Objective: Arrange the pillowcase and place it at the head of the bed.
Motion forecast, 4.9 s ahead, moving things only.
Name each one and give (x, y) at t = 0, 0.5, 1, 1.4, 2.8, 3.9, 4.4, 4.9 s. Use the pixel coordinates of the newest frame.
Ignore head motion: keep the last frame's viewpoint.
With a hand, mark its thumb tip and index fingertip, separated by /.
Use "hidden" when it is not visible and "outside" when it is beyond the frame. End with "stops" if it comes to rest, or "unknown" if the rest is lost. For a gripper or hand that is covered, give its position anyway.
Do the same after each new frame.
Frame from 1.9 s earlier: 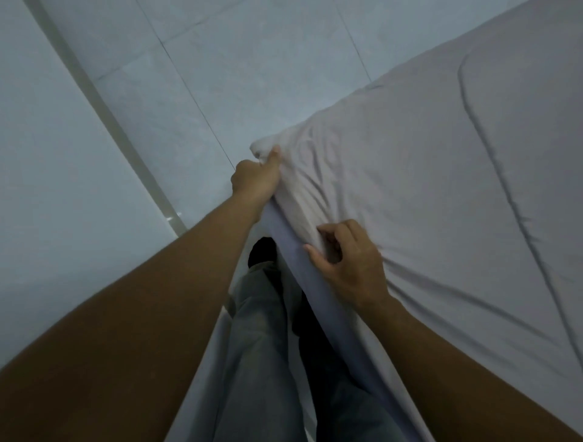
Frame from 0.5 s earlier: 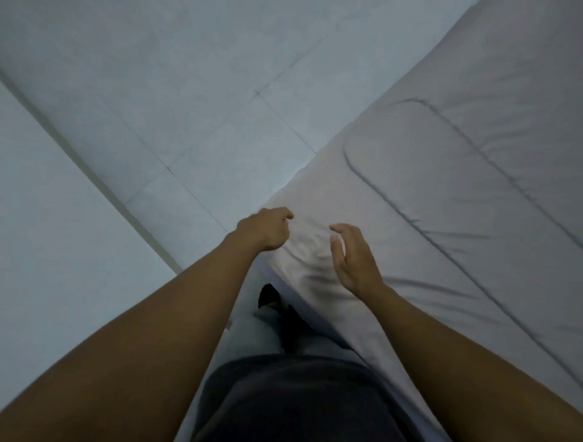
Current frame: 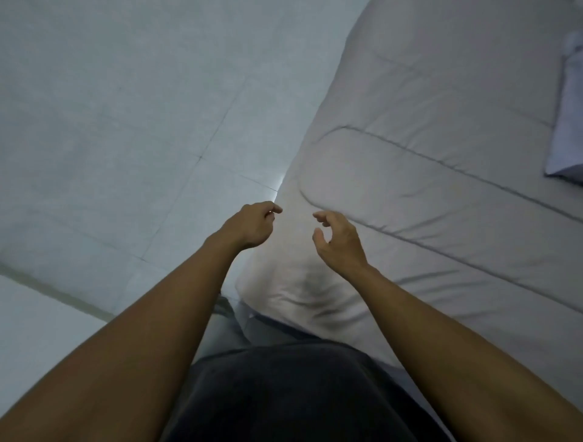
left hand: (268, 211)/(279, 209) (244, 137)/(257, 144) (282, 28)/(290, 38) outside outside outside outside outside
right hand: (318, 231)/(315, 216) (280, 176)/(285, 166) (306, 76)/(305, 70) outside outside outside outside outside

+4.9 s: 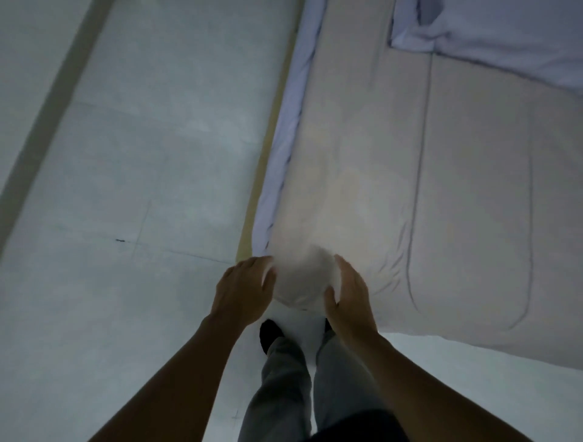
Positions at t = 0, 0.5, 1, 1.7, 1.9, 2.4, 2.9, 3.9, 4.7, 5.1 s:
grey quilted comforter: (437, 191) (437, 191) (437, 191) (437, 191) (437, 191) (437, 191) (437, 191) outside outside outside
left hand: (275, 268)/(273, 257) (220, 143)/(229, 144) outside outside outside outside outside outside outside outside
right hand: (328, 285)/(334, 257) (294, 189)/(284, 188) outside outside outside outside outside outside outside outside

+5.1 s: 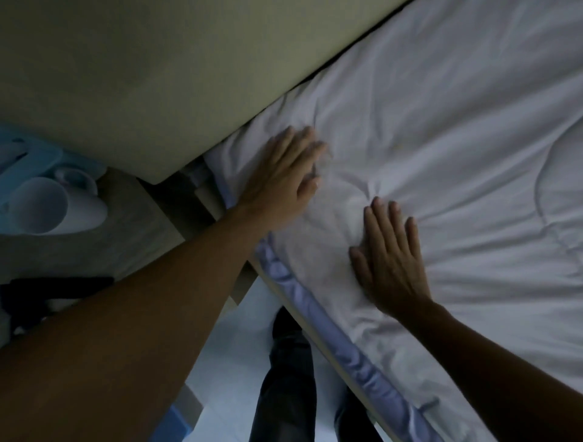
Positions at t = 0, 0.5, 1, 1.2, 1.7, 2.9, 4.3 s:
grey quilted comforter: (455, 200) (455, 200) (513, 235) outside stops
left hand: (316, 179)/(319, 145) (309, 187)/(309, 154) (297, 209)/(302, 170) (322, 242)/(329, 207) outside outside outside
right hand: (356, 247)/(375, 208) (369, 252)/(386, 213) (373, 322)/(358, 275) (419, 355)/(406, 315) outside outside outside

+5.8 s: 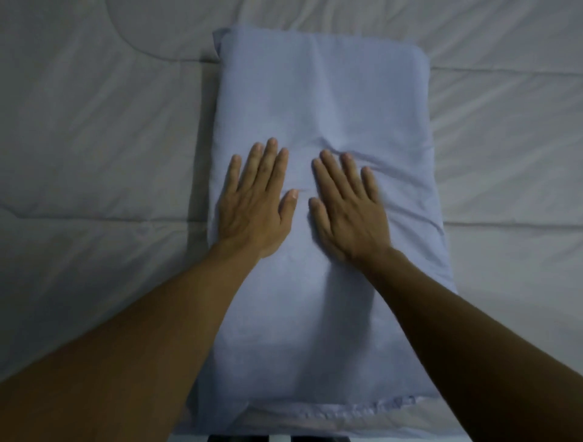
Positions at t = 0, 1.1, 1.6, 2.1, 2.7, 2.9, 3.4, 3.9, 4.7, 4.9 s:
pillow in lavender pillowcase: (323, 223) (327, 234) (321, 226) (319, 222) (302, 243) (226, 235) outside outside outside outside
left hand: (291, 192)/(279, 150) (292, 84)/(284, 49) (261, 137)/(245, 102) (251, 231)/(221, 228) (154, 270)/(154, 254) outside unknown
right hand: (319, 200)/(326, 162) (323, 82)/(329, 51) (436, 149)/(417, 174) (439, 228)/(407, 234) (377, 305)/(387, 269) (235, 322)/(277, 277) outside outside outside outside

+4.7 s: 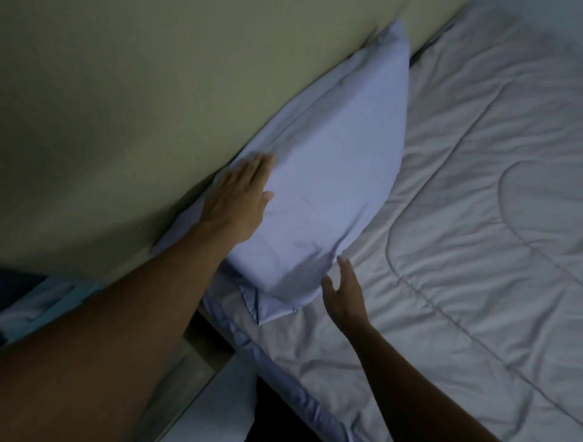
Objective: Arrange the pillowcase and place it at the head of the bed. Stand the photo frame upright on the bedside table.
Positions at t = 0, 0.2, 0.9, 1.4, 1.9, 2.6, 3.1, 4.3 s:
pillow in lavender pillowcase: (314, 187) (231, 248) stops
black-backed photo frame: hidden (73, 407) (73, 407) (73, 407) (85, 424) (94, 410) (77, 417) (45, 412)
left hand: (269, 192)/(265, 155) (226, 240)/(219, 204) outside outside outside outside outside outside
right hand: (325, 275)/(339, 258) (310, 301)/(323, 276) outside outside (101, 430)/(72, 410) (118, 401)/(97, 378) (138, 408)/(126, 382) (88, 412)/(64, 404)

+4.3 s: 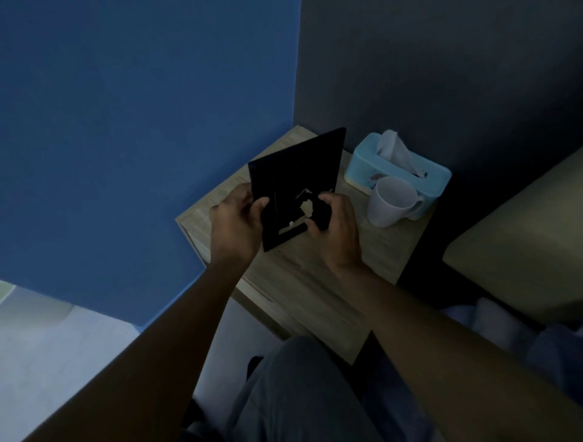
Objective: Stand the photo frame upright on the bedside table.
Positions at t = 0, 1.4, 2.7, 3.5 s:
black-backed photo frame: (296, 187) (301, 186) (317, 148) (305, 151)
left hand: (263, 197)/(263, 189) (284, 179)/(284, 182) (267, 166)/(268, 141) (266, 174)/(258, 146)
right hand: (310, 220)/(322, 197) (292, 253)/(304, 223) (346, 190)/(336, 186) (334, 188)/(333, 177)

